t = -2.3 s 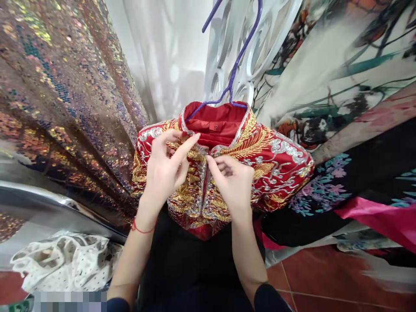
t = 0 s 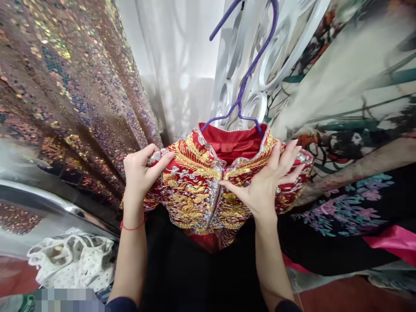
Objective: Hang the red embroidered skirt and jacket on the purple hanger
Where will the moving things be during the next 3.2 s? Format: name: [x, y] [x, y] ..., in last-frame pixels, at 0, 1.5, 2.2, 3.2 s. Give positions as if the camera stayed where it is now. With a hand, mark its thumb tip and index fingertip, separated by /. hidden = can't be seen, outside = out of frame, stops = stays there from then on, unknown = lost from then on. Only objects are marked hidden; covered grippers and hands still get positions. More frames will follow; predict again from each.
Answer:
red embroidered jacket: [216, 180] [219, 180] [219, 175] [221, 173]
purple hanger: [239, 100] [242, 96] [243, 90] [243, 90]
left hand: [171, 154]/[154, 167] [173, 153]/[160, 163] [207, 205]/[203, 212] [189, 208]/[188, 215]
right hand: [221, 177]/[272, 144] [225, 170]/[217, 183] [208, 202]/[208, 214] unknown

